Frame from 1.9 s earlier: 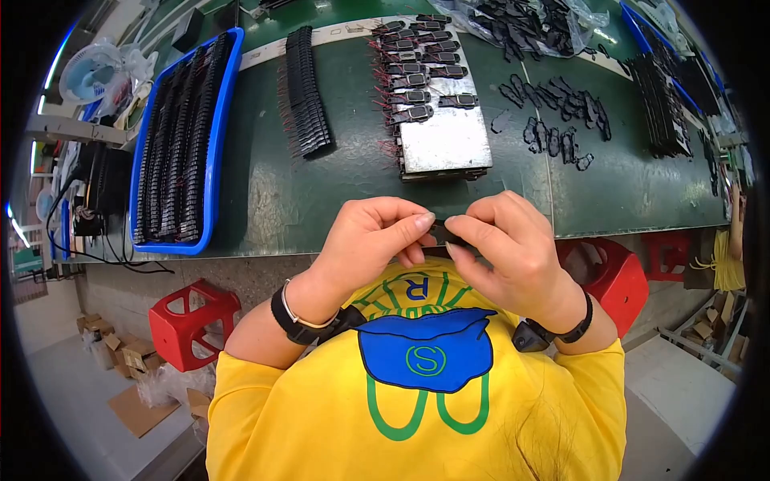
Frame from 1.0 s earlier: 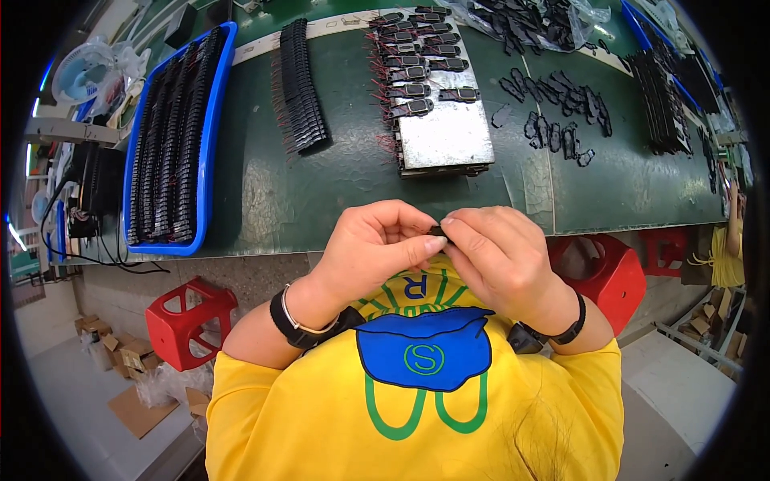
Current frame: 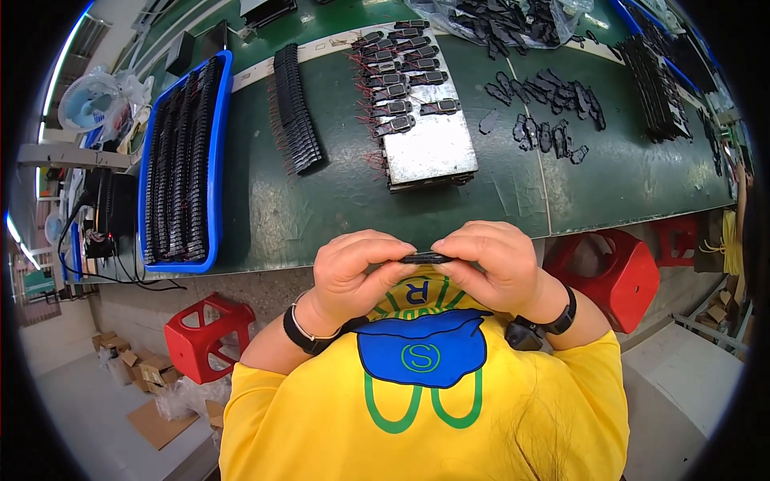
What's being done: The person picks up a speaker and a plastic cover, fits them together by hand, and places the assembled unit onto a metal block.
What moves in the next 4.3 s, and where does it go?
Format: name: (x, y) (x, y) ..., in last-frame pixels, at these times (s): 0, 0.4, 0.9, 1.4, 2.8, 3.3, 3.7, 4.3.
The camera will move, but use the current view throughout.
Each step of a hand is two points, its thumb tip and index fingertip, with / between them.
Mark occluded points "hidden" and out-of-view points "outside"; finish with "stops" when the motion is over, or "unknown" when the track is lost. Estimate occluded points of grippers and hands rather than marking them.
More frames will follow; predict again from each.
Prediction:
black speaker with plastic cover: (423, 257) (420, 250) (420, 255) (427, 255) (309, 171) stops
small speaker with red wires: (396, 124) (396, 124) (396, 124) (396, 124) (400, 156) (402, 228) (406, 233) (408, 232)
left hand: (410, 266)/(406, 249) (406, 261)/(400, 244) (410, 260)/(401, 245) (413, 264)/(412, 247) (334, 206)/(328, 188) (389, 221)/(395, 212) (397, 242)/(403, 231) (387, 237)/(397, 221)
right hand: (438, 268)/(441, 249) (433, 264)/(437, 242) (433, 263)/(439, 244) (437, 265)/(448, 253) (428, 167)/(424, 144) (422, 236)/(413, 214) (421, 247)/(412, 219) (431, 246)/(425, 235)

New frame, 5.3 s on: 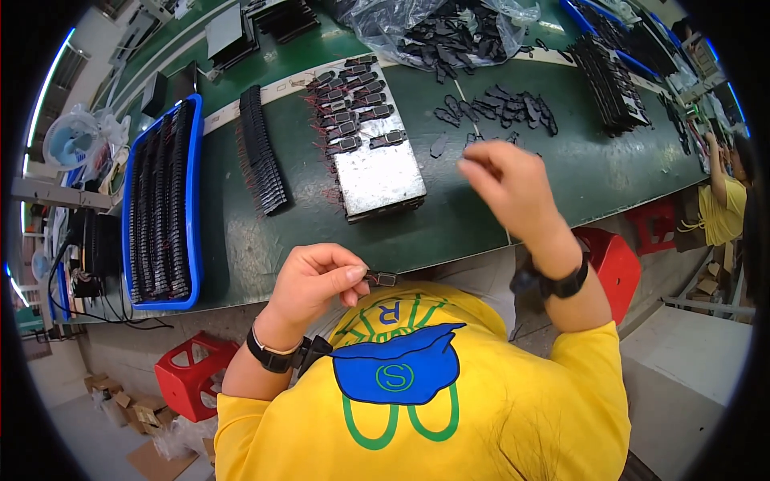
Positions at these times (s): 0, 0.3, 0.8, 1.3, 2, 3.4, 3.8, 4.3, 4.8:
small speaker with red wires: (384, 279) (385, 275) (376, 250) (378, 244) (375, 260) (378, 278) (378, 271) (372, 278) (331, 249)
black plastic cover: (438, 147) (447, 158) (461, 176) (463, 188) (382, 261) (380, 277) (381, 269) (373, 277) (331, 246)
left hand: (355, 271)/(362, 270) (356, 265)/(363, 264) (344, 246)/(354, 247) (347, 236)/(354, 242) (357, 250)/(367, 253) (366, 286)/(362, 276) (376, 286)/(370, 269) (368, 290)/(369, 275) (323, 261)/(331, 251)
right hand: (453, 183)/(462, 164) (437, 145)/(454, 138) (475, 181)/(476, 168) (478, 204)/(475, 186) (403, 269)/(393, 251) (394, 289)/(387, 265) (396, 275)/(395, 265) (384, 271)/(380, 265) (387, 264)/(382, 262)

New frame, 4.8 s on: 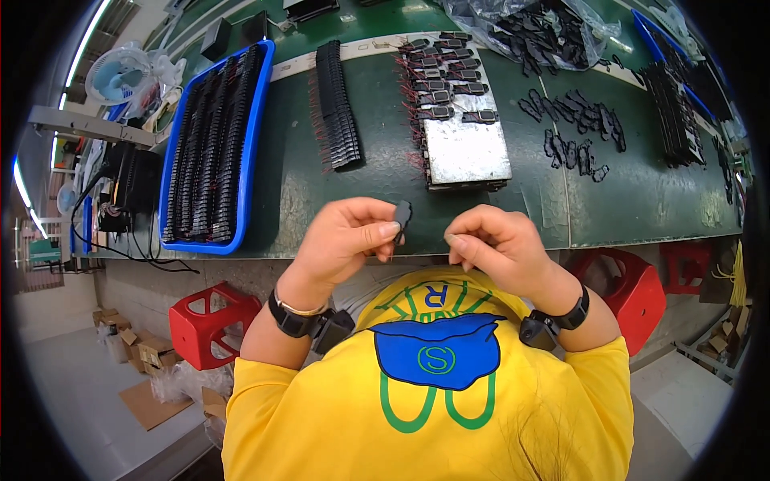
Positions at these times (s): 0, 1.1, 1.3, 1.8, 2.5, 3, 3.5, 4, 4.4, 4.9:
small speaker with red wires: (402, 216) (352, 168) stops
small speaker with red wires: (480, 117) (488, 158) (460, 225) (455, 237) (448, 235) (453, 240) (449, 249) (441, 255) (434, 256) (434, 257)
black plastic cover: (403, 213) (353, 169) stops
black plastic cover: (529, 109) (529, 109) (529, 109) (529, 109) (529, 109) (529, 109) (529, 109) (531, 106) (532, 142) (530, 189)
left hand: (390, 227)/(399, 219) (406, 228)/(409, 215) (436, 216)/(448, 217) (435, 232)/(440, 223) (428, 239)/(435, 227) (439, 230)/(447, 232) (431, 235)/(438, 241) (411, 239)/(418, 242) (407, 239)/(415, 242) unknown
right hand: (457, 242)/(451, 239) (500, 175)/(505, 151) (472, 235)/(478, 213) (461, 251)/(462, 227) (462, 253)/(460, 238) (468, 250)/(464, 242) (467, 263)/(466, 249) (538, 113)/(541, 96) (525, 146)/(513, 134) (569, 201)/(564, 182)

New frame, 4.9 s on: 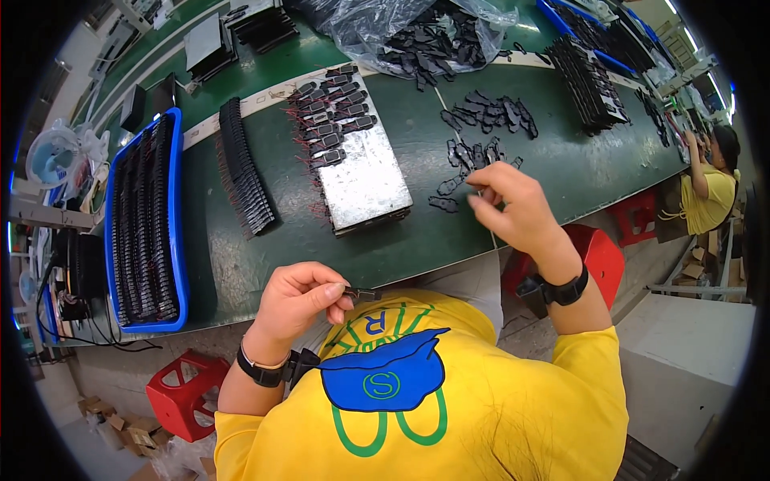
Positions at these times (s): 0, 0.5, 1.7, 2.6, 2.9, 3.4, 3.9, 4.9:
small speaker with red wires: (360, 295) (361, 295) (370, 278) (366, 272) (369, 274) (369, 274) (369, 280) (365, 288)
black plastic cover: (450, 185) hidden (483, 207) (375, 272) (376, 273) (373, 273) (376, 280) (370, 286)
right hand: (485, 203)/(475, 187) (455, 195)/(437, 186) (490, 218)/(483, 200) (396, 280)/(384, 262) (395, 281)/(384, 263) (395, 277)/(383, 263) (389, 283)/(376, 264) (379, 292)/(377, 276)

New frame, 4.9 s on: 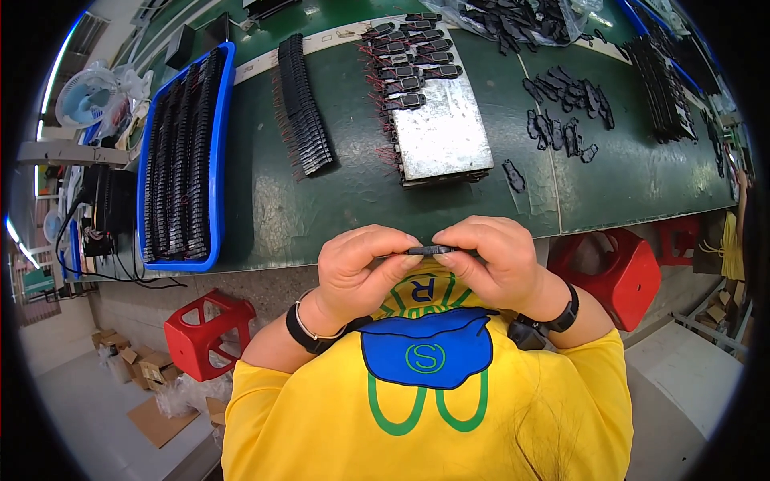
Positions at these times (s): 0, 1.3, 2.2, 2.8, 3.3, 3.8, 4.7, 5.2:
small speaker with red wires: (428, 250) (435, 261) (380, 216) (322, 174) stops
small speaker with red wires: (407, 101) (407, 101) (407, 101) (408, 100) (411, 192) (413, 222) (416, 231) (433, 238)
black plastic cover: (432, 249) (438, 261) (383, 215) (323, 175) stops
left hand: (408, 252)/(410, 243) (420, 268)/(419, 248) (366, 229)/(366, 212) (317, 192)/(306, 178) (379, 193)/(390, 182) (395, 211)/(405, 205) (400, 241)/(402, 227) (416, 233)/(425, 227)
right hand: (440, 257)/(441, 238) (438, 268)/(441, 254) (451, 239)/(450, 227) (430, 106)/(430, 87) (429, 202)/(428, 178) (432, 232)/(422, 209) (436, 248)/(433, 234) (450, 247)/(446, 239)

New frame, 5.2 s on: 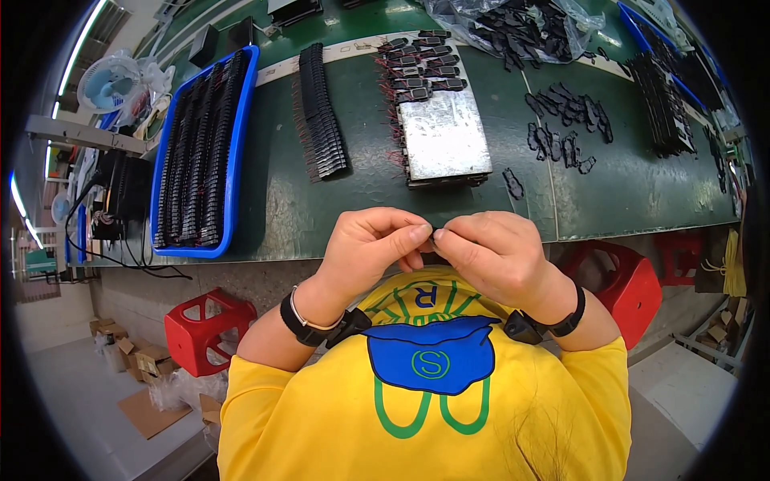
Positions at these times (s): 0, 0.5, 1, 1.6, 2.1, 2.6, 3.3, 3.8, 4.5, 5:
small speaker with red wires: (434, 236) (470, 242) (463, 238) (435, 246) (434, 239) (432, 247) (432, 254) (428, 260) (434, 279) (434, 272)
black plastic cover: (513, 183) (513, 183) (503, 183) (508, 189) (512, 180) (444, 251) (438, 255) (432, 260) (436, 278) (436, 272)
left hand: (418, 232)/(427, 228) (440, 233)/(449, 233) (433, 237)/(439, 234) (405, 238)/(413, 236) (404, 234)/(414, 233) (413, 238)/(424, 237) (413, 247)/(429, 248) (418, 269)/(421, 259) (429, 285)/(426, 275) (426, 285)/(428, 266)
right hand: (450, 246)/(446, 236) (490, 247)/(496, 221) (506, 192)/(514, 179) (520, 199)/(521, 181) (519, 195)/(516, 177) (461, 260)/(453, 237) (453, 262)/(447, 243) (447, 267)/(439, 246) (446, 284)/(447, 270) (444, 280)/(447, 271)

